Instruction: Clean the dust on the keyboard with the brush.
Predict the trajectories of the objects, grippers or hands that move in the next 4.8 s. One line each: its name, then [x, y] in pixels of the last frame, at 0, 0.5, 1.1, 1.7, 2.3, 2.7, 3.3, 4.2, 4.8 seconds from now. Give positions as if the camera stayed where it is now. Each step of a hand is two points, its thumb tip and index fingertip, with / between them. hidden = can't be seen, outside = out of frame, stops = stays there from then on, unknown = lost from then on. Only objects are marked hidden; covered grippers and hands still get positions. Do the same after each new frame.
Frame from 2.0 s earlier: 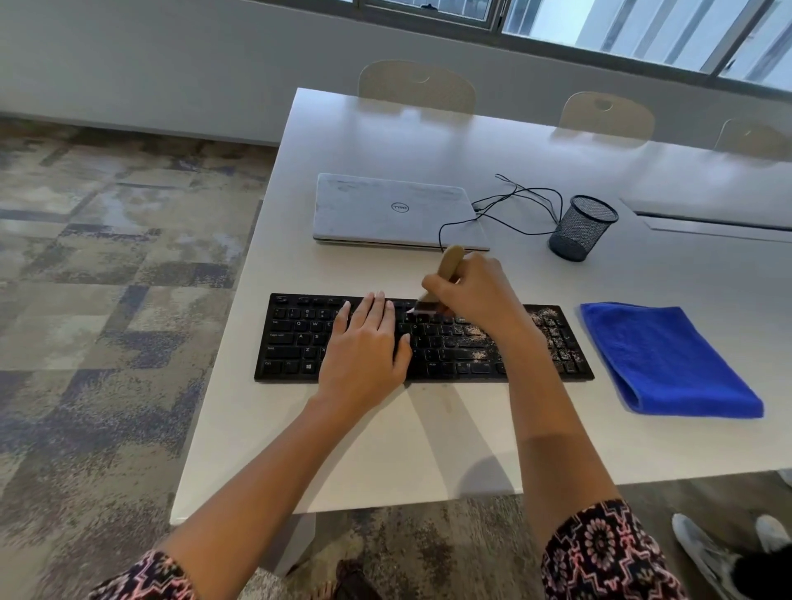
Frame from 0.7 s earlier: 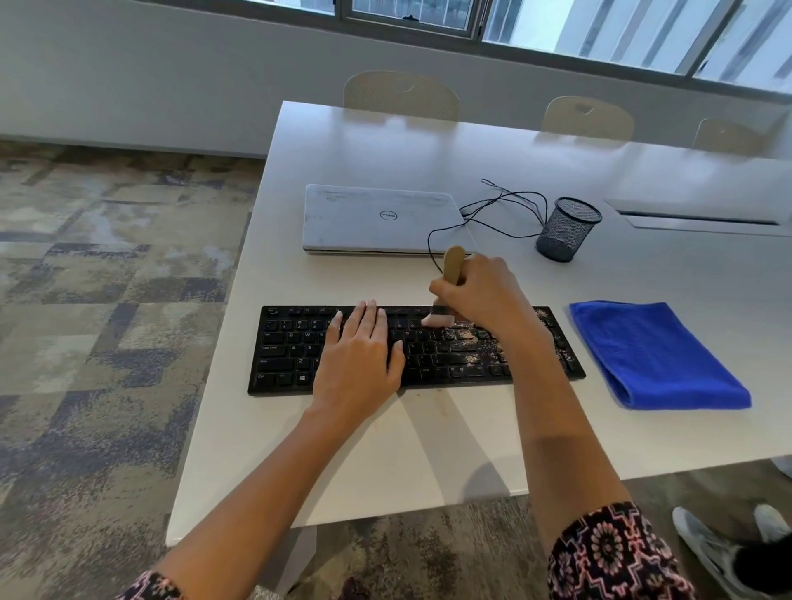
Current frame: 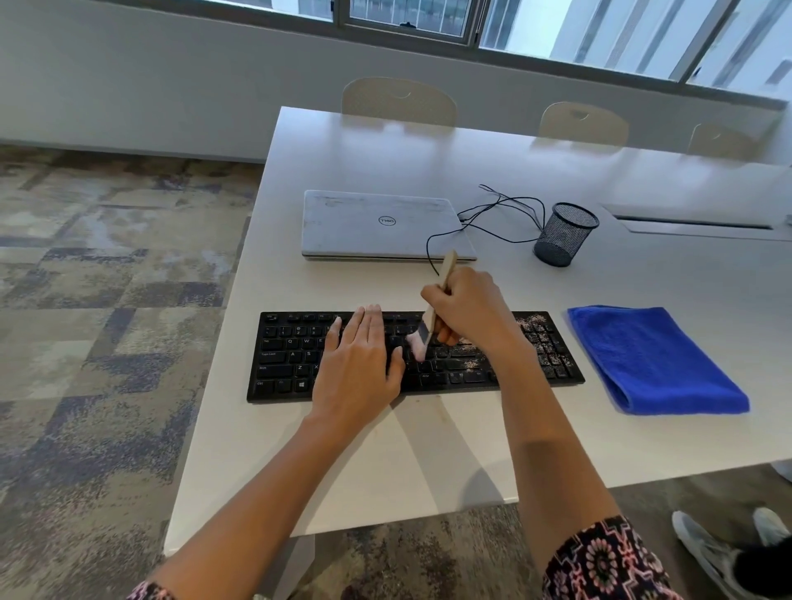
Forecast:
wooden-handled paint brush: [432, 308] [416, 299] [408, 289] [405, 305] [433, 320] [450, 311] [445, 307] [473, 303] [465, 305]
left hand: [395, 348]/[369, 312] [405, 357]/[367, 303] [426, 372]/[358, 305] [423, 391]/[360, 306] [426, 402]/[362, 306] [402, 353]/[361, 306] [393, 347]/[362, 304] [410, 340]/[391, 304] [407, 339]/[391, 311]
right hand: [428, 282]/[435, 310] [406, 277]/[418, 308] [393, 278]/[403, 304] [393, 293]/[403, 317] [425, 303]/[437, 333] [440, 292]/[450, 326] [438, 294]/[441, 320] [460, 304]/[462, 303] [457, 294]/[460, 312]

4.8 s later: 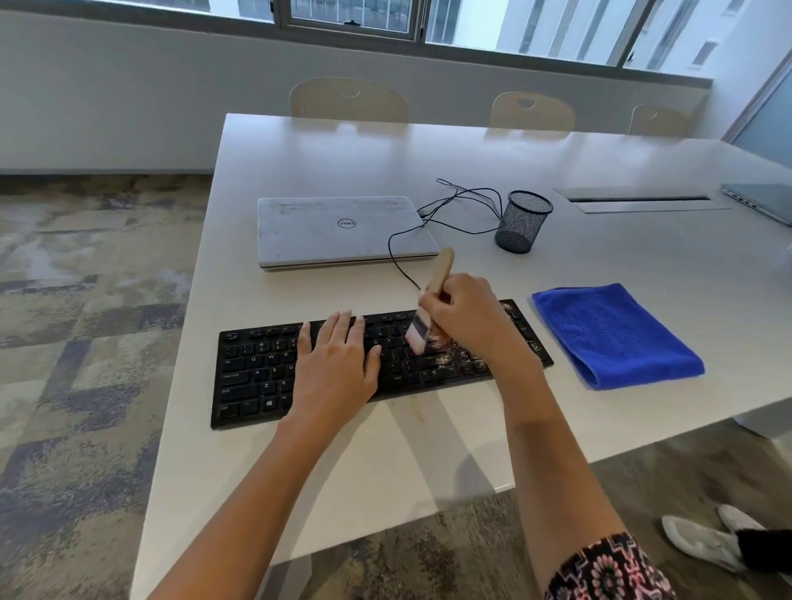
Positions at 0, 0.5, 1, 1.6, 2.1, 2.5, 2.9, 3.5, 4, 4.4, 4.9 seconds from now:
wooden-handled paint brush: [429, 302] [446, 316] [439, 322] [445, 342] [441, 329] [444, 345] [461, 345] [418, 299] [419, 303] [456, 299] [471, 309]
right hand: [420, 291]/[426, 310] [437, 305]/[437, 317] [428, 317]/[434, 335] [436, 322]/[441, 344] [429, 320]/[429, 332] [430, 337]/[430, 347] [447, 340]/[445, 347] [413, 304]/[407, 302] [415, 309]/[410, 306] [443, 304]/[438, 301] [462, 312]/[456, 310]

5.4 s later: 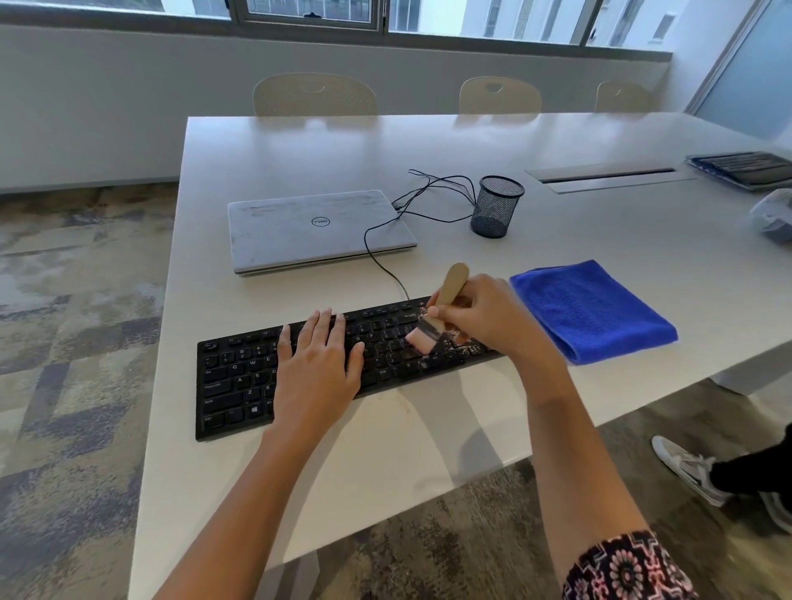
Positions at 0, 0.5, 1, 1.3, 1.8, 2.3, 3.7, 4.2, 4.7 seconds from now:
wooden-handled paint brush: [438, 309] [442, 324] [442, 325] [441, 311] [414, 315] [419, 317] [412, 280] [434, 288] [414, 300]
right hand: [434, 310]/[433, 308] [435, 329]/[427, 324] [434, 327]/[431, 332] [429, 307]/[431, 317] [404, 314]/[409, 329] [409, 313]/[411, 323] [400, 273]/[404, 285] [421, 279]/[426, 296] [406, 293]/[411, 304]

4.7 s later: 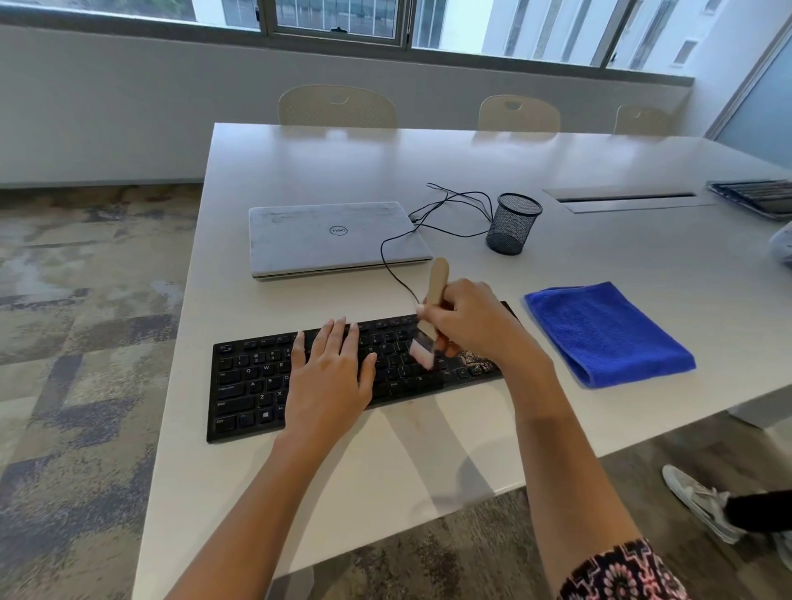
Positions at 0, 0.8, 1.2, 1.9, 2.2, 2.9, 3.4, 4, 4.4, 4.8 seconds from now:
wooden-handled paint brush: [429, 314] [409, 330] [429, 316] [413, 326] [421, 322] [405, 325] [470, 302] [462, 324] [444, 297] [471, 330]
right hand: [422, 307]/[426, 318] [398, 336]/[394, 336] [419, 321]/[417, 319] [404, 324]/[411, 340] [412, 318]/[415, 329] [395, 333]/[393, 334] [457, 300]/[457, 299] [454, 310]/[466, 332] [433, 291]/[434, 298] [464, 318]/[474, 335]

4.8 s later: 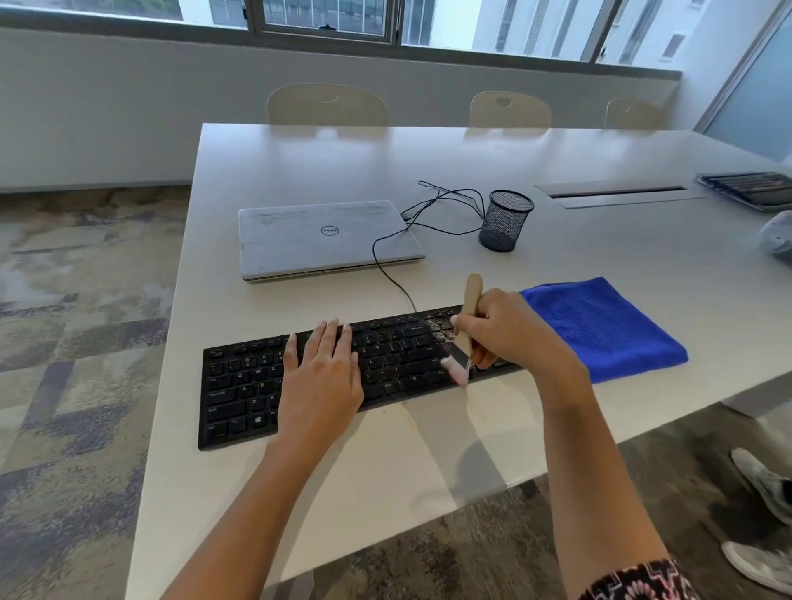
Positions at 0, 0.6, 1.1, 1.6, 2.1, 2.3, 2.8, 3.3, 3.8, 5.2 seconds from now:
wooden-handled paint brush: [464, 329] [464, 336] [459, 335] [472, 342] [450, 315] [468, 315] [443, 294] [429, 288] [454, 279] [453, 303]
left hand: [351, 355]/[342, 324] [353, 352]/[343, 320] [387, 353]/[373, 321] [410, 351]/[386, 319] [416, 351]/[388, 322] [415, 351]/[388, 323] [412, 352]/[386, 326] stops
right hand: [457, 317]/[467, 333] [452, 320]/[465, 340] [447, 332]/[450, 336] [462, 328]/[477, 350] [447, 309]/[455, 328] [461, 301]/[469, 319] [438, 293]/[437, 296] [425, 288]/[423, 286] [446, 276]/[450, 287] [442, 311]/[444, 316]

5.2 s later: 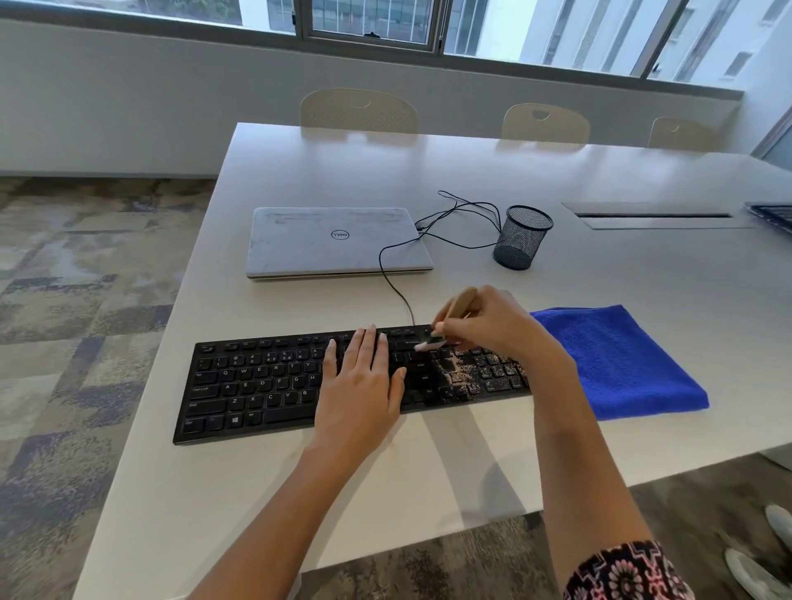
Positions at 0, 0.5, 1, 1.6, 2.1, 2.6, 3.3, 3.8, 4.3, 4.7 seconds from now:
wooden-handled paint brush: [448, 320] [445, 317] [443, 308] [450, 324] [476, 297] [485, 303] [474, 297] [494, 289] [507, 298] [529, 294]
right hand: [436, 328]/[437, 333] [438, 315]/[439, 324] [432, 302]/[438, 320] [441, 313]/[447, 332] [461, 297]/[458, 296] [473, 302]/[476, 309] [464, 286]/[473, 304] [483, 285]/[486, 296] [498, 287]/[507, 310] [522, 283]/[529, 308]

